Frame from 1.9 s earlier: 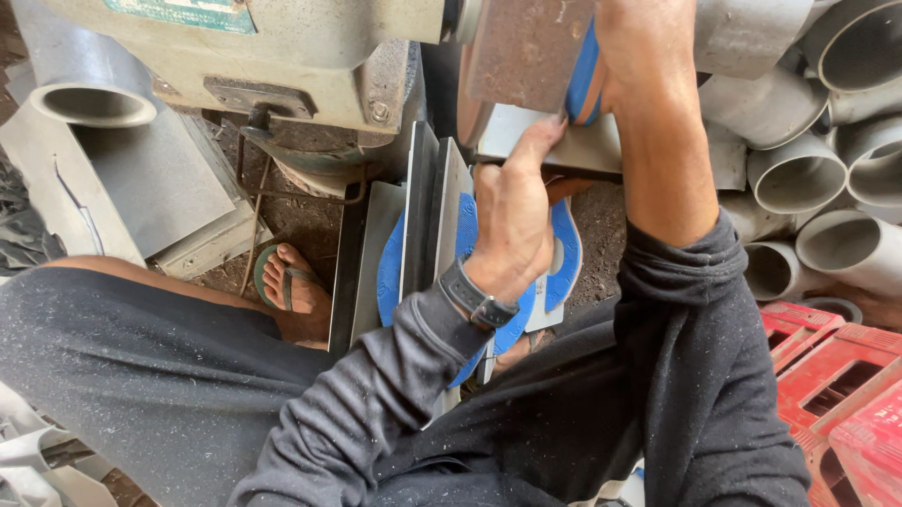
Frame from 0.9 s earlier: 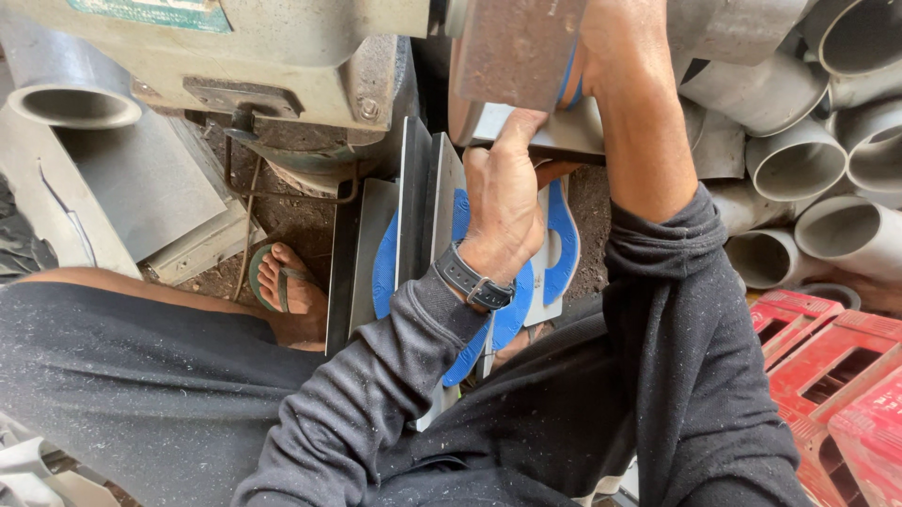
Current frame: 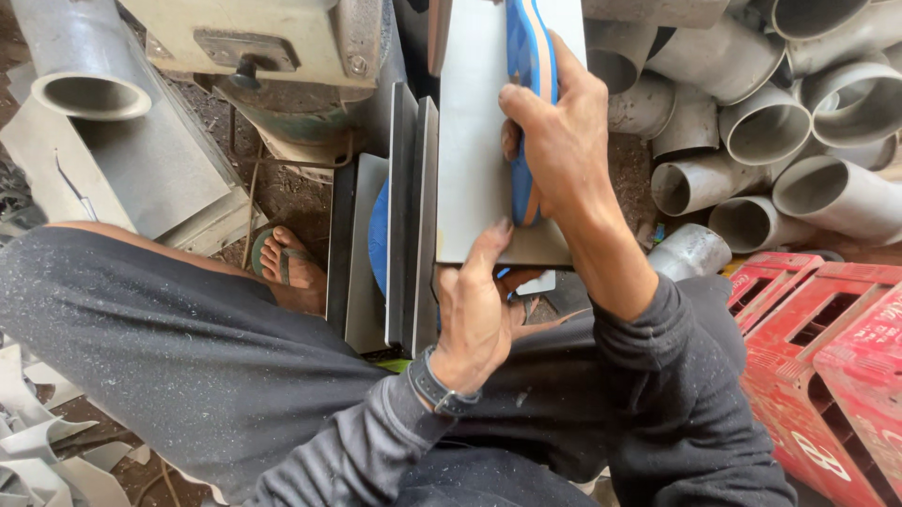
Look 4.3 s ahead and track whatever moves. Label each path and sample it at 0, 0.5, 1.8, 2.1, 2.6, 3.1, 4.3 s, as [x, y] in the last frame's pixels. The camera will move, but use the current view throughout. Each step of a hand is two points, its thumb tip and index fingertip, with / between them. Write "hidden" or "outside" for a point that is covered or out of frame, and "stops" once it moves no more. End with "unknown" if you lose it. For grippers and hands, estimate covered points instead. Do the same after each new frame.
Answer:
grey plastering trowel with blue handle: [510, 113] [517, 177] [671, 143] [592, 169] [517, 196] [502, 187] [505, 78]
left hand: [501, 226]/[516, 219] [515, 306]/[512, 283] [554, 325]/[545, 248] [552, 367]/[519, 287] [515, 346]/[513, 316] [492, 329]/[492, 296] [492, 202]/[501, 194]
right hand: [507, 92]/[507, 31] [539, 166]/[541, 119] [636, 177]/[648, 166] [597, 149]/[602, 140] [511, 173]/[521, 113] [496, 167]/[508, 94] [502, 34]/[496, 0]

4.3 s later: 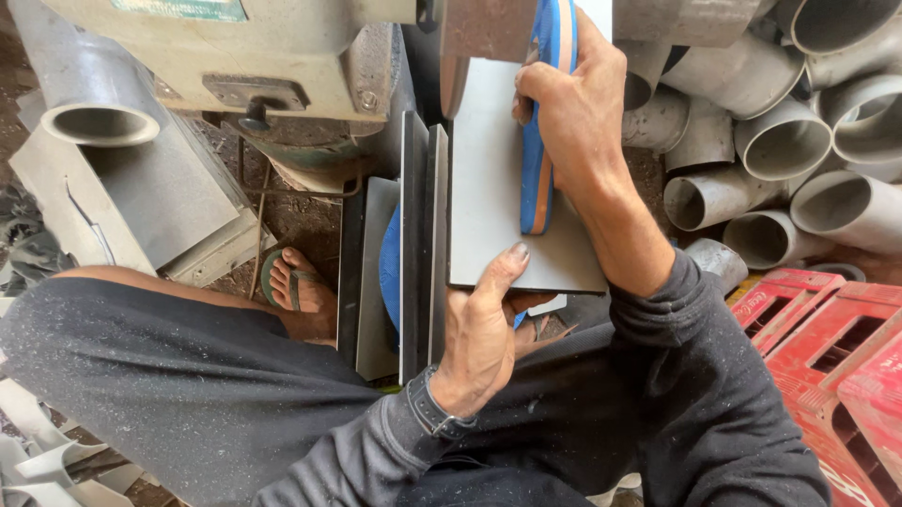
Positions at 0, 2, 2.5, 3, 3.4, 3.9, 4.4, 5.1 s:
grey plastering trowel with blue handle: [533, 120] [558, 59] [532, 100] [530, 190] [583, 211] [581, 251] [606, 182] [574, 133]
left hand: [520, 251]/[527, 237] [514, 101]/[536, 96] [514, 213]/[528, 198] [514, 326]/[512, 288] [562, 365]/[551, 319] [499, 285]/[515, 270] [540, 229]/[554, 213] [504, 163]/[524, 160]

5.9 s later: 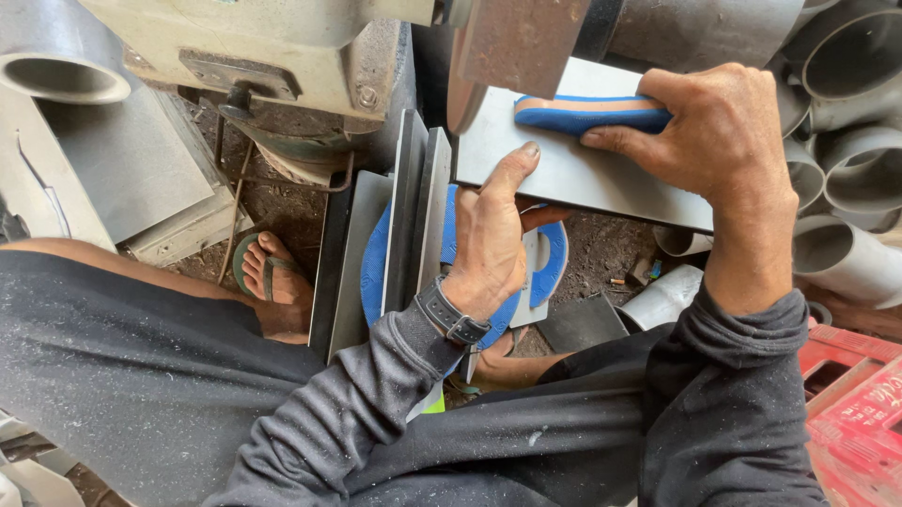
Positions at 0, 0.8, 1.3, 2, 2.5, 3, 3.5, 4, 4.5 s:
grey plastering trowel with blue handle: [599, 134] [621, 90] [617, 105] [598, 242] [578, 321] [563, 306] [540, 282] [555, 270] [619, 179]
left hand: [528, 153]/[543, 150] [534, 107]/[558, 108] [536, 121]/[552, 120] [549, 237]/[551, 211] [552, 250]/[556, 235] [537, 192]/[548, 189] [511, 150]/[526, 156] [510, 142]/[524, 156] [528, 125]/[550, 137]
right hand: [593, 137]/[661, 126] [613, 92]/[682, 79] [602, 105]/[674, 87] [608, 246]/[649, 239] [552, 351]/[602, 313] [557, 329]/[586, 284] [536, 301]/[559, 257] [560, 282]/[583, 234] [632, 200]/[645, 155]

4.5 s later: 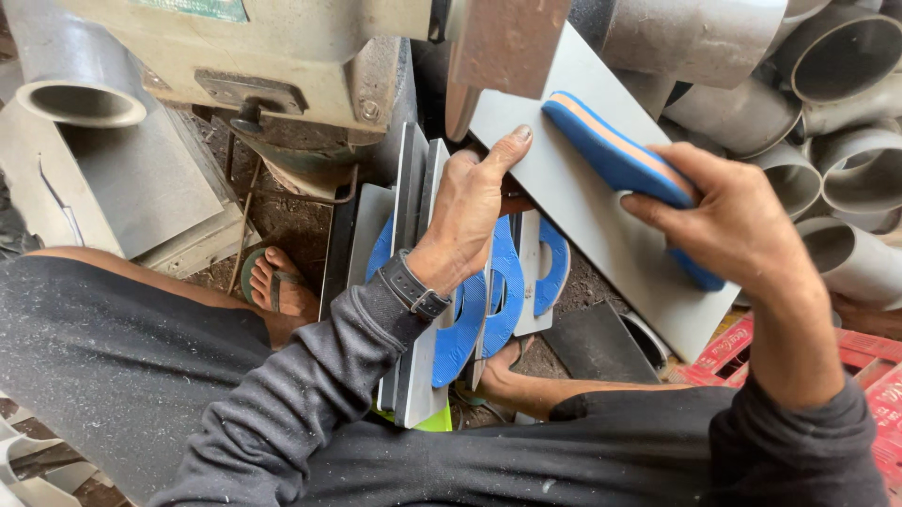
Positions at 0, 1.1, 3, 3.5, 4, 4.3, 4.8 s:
grey plastering trowel with blue handle: [613, 183] [610, 206] [583, 146] [567, 234] [631, 206] [640, 211] [607, 198]
left hand: [522, 134]/[544, 146] [496, 163]/[520, 172] [568, 224]/[569, 220] [552, 239]/[543, 208] [546, 289]/[537, 315] [564, 285]/[552, 260] [513, 230]/[525, 212]
right hand: [627, 204]/[638, 160] [636, 234]/[624, 185] unknown

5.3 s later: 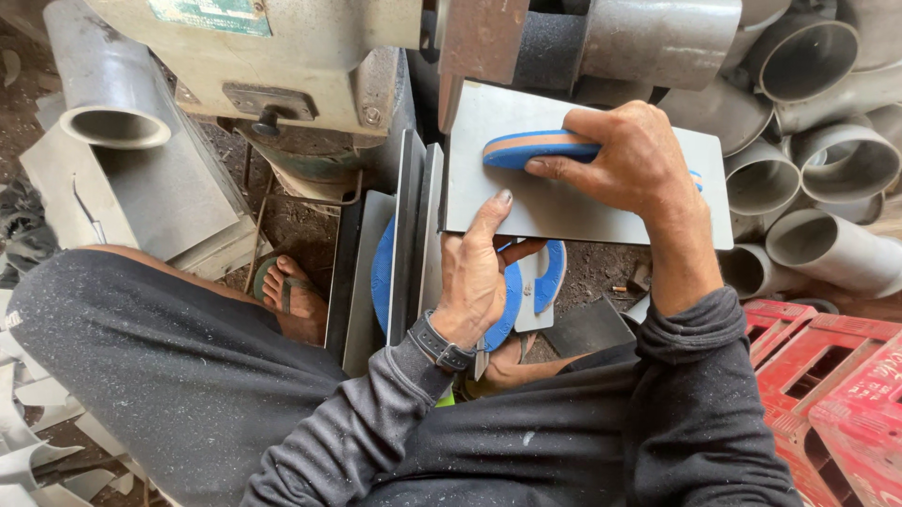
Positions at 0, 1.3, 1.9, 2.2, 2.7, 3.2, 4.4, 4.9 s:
grey plastering trowel with blue handle: [585, 165] [592, 96] [604, 69] [605, 73] [602, 131] [586, 209] [575, 259] [623, 121]
left hand: [501, 199]/[518, 196] [510, 118]/[523, 115] [510, 90]/[532, 94] [512, 96]/[527, 95] [510, 153]/[529, 156] [531, 213]/[531, 196] [535, 209]/[539, 210] [539, 134]/[553, 135]
right hand: [531, 167]/[596, 156] [548, 90]/[599, 80] [560, 69]/[604, 47] [556, 70]/[604, 52] [545, 124]/[600, 109] [575, 190]/[604, 181] [572, 257]/[602, 216] [571, 119]/[631, 108]

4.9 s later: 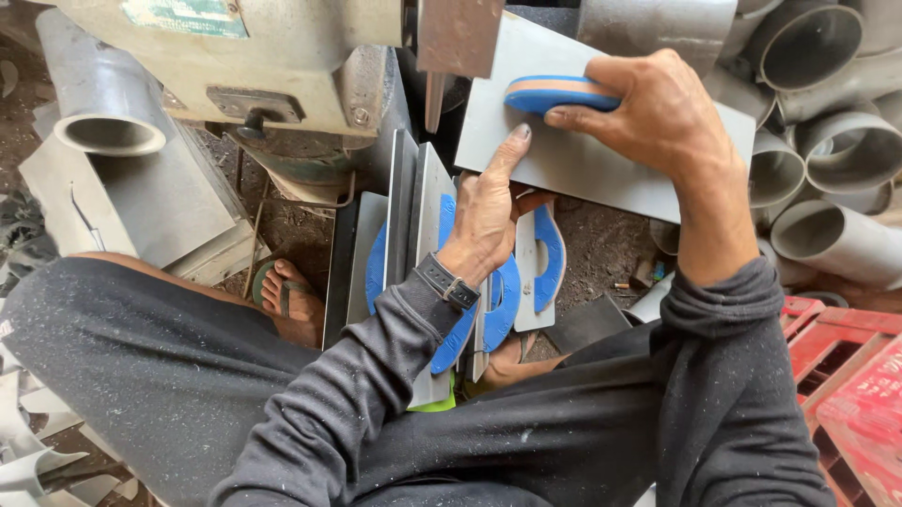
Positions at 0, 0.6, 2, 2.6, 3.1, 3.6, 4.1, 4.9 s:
grey plastering trowel with blue handle: [606, 120] [598, 64] [559, 283] [523, 276] [519, 257] [569, 170] [597, 84] [577, 175]
left hand: [521, 134]/[537, 135] [506, 88]/[522, 86] [511, 191]/[522, 183] [487, 150]/[505, 163] [475, 138]/[494, 147] [492, 122]/[512, 135] [495, 103]/[521, 117] [479, 138]/[502, 144]
right hand: [553, 119]/[615, 106] [537, 63]/[594, 37] [550, 244]/[567, 199] [514, 247]/[550, 202] [513, 226]/[542, 181] [562, 159]/[572, 119] [577, 92]/[572, 47] [555, 204]/[536, 159]

